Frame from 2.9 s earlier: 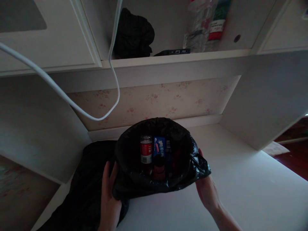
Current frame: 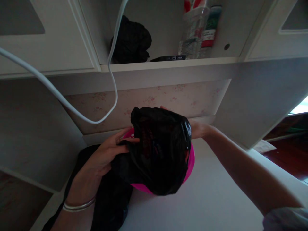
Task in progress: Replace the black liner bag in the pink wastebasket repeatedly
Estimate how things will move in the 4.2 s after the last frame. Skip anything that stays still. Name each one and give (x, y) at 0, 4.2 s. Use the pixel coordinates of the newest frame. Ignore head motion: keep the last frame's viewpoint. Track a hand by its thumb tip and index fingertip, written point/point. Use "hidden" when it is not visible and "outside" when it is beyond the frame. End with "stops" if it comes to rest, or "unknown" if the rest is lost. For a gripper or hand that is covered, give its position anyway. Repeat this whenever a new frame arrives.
black liner bag with trash: (158, 151) outside
left hand: (136, 147)/(134, 129) outside/(189, 198)

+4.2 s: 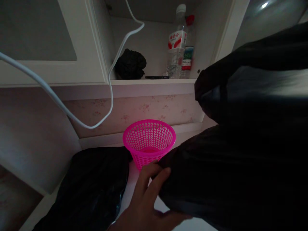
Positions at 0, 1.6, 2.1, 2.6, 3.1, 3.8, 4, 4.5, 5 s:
black liner bag with trash: (245, 151) (174, 184) (151, 186) (151, 182) (158, 185) (151, 177) (153, 181) (156, 188) (152, 188)
left hand: (181, 214)/(166, 169) (146, 172)/(149, 166) unknown

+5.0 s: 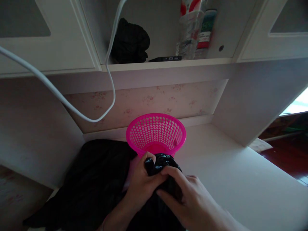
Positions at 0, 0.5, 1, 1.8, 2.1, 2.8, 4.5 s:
black liner bag with trash: (161, 202) (160, 207) (167, 204) (174, 205) (163, 209) (168, 213) (164, 208)
left hand: (169, 173)/(154, 169) (150, 163)/(148, 161) (180, 216)/(167, 191) (150, 195)/(168, 174) (152, 182)/(160, 172) (157, 179)/(163, 178) (128, 181)/(131, 185)
right hand: (162, 196)/(159, 178) (171, 230)/(181, 219) (174, 187)/(168, 190) (175, 171)/(171, 166) (163, 196)/(159, 194) (174, 187)/(171, 188) (201, 180)/(194, 179)

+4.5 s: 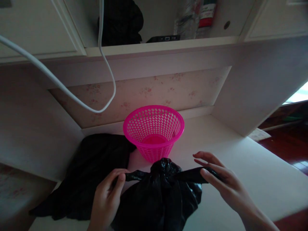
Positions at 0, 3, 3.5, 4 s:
black liner bag with trash: (161, 198) (222, 152) stops
empty black liner bag: (89, 173) (89, 173) (95, 180) (103, 190)
left hand: (126, 173)/(129, 176) (113, 186)/(114, 180) unknown
right hand: (200, 170)/(192, 169) (216, 160)/(219, 156) (143, 167)/(140, 174) (153, 182)/(149, 194)

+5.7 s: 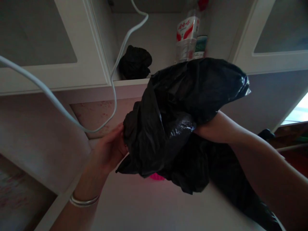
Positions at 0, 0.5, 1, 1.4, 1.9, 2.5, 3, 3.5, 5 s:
empty black liner bag: (176, 122) (162, 108) (153, 137) (152, 140) (149, 143) (158, 141) (158, 147) (159, 146) (160, 170)
left hand: (122, 124)/(130, 122) (134, 128)/(132, 123) (130, 138)/(129, 134) (132, 133)/(132, 127) (136, 132)/(134, 125) (127, 141)/(126, 138) (135, 151)/(134, 147) (132, 124)/(133, 124) (122, 144)/(122, 142)

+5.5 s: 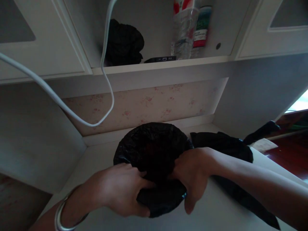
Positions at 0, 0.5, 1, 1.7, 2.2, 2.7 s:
empty black liner bag: (154, 166) (153, 163) (155, 168) (153, 165) (149, 162) (148, 170)
right hand: (190, 215)/(169, 185) (188, 189)/(160, 170) (185, 215)/(168, 191) (176, 203)/(176, 192) (174, 184)/(176, 183) (182, 192)/(174, 180)

